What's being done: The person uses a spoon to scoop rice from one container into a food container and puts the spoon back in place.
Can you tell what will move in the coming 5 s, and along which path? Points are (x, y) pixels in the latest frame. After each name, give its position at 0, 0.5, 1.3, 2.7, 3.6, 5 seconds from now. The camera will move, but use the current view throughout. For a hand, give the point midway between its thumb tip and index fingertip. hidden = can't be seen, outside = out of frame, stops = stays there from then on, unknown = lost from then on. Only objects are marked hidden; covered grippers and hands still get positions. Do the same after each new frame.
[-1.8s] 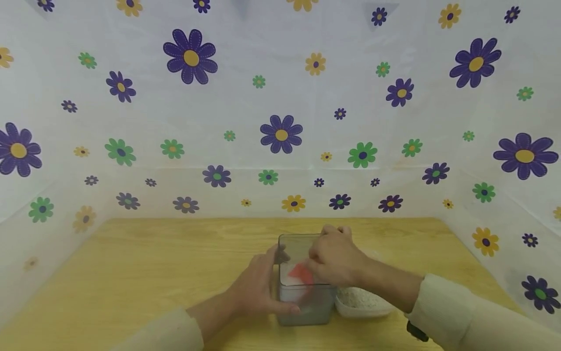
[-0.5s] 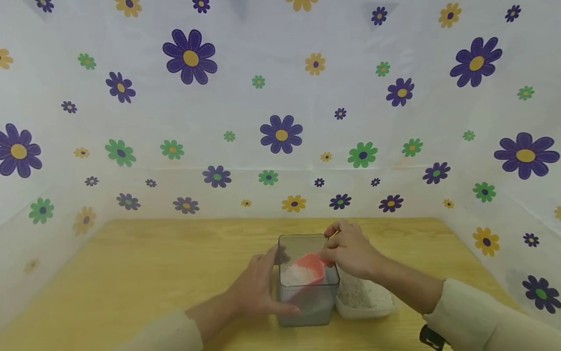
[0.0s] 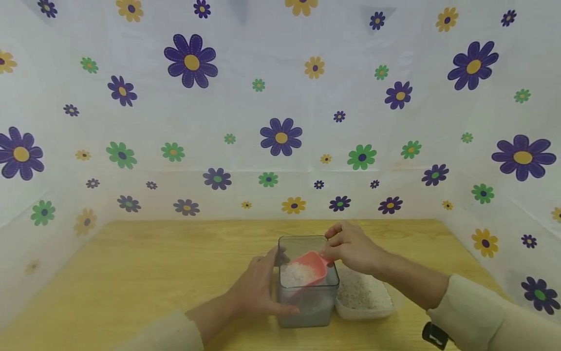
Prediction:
red plastic scoop: (307, 269) (314, 264) (368, 248) (365, 290) (369, 237) (302, 277)
right hand: (310, 250) (321, 245) (369, 238) (366, 273) (366, 224) (297, 263)

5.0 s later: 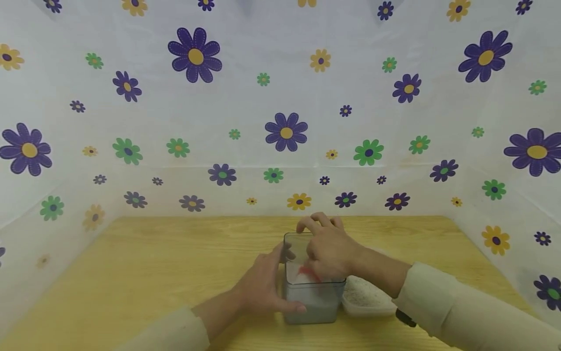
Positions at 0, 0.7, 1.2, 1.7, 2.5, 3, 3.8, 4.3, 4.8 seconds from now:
red plastic scoop: (308, 274) (307, 274) (307, 274) (307, 272) (308, 269) (311, 264) (348, 235) (367, 248) (360, 262)
right hand: (303, 260) (301, 259) (303, 257) (302, 255) (308, 245) (319, 241) (354, 222) (372, 238) (364, 253)

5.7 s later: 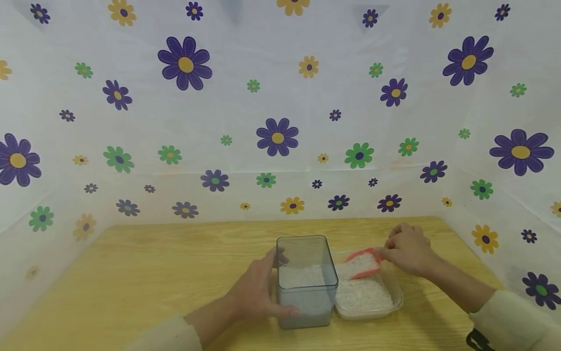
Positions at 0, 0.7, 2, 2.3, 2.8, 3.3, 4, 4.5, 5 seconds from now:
red plastic scoop: (362, 264) (378, 255) (318, 241) (300, 274) (300, 284) (302, 276) (304, 267) (317, 252) (334, 240)
right hand: (365, 250) (376, 243) (321, 226) (296, 256) (297, 267) (302, 257) (310, 246) (320, 232) (340, 233)

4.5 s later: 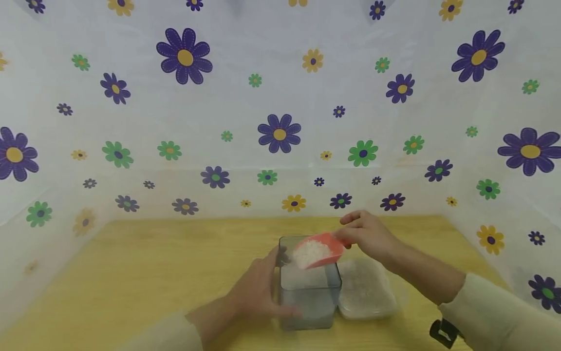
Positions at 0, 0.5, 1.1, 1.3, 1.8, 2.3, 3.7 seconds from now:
red plastic scoop: (318, 252) (336, 240) (364, 247) (363, 257) (359, 268) (362, 280) hidden
right hand: (322, 232) (342, 232) (366, 237) (367, 245) (360, 254) (359, 258) unknown

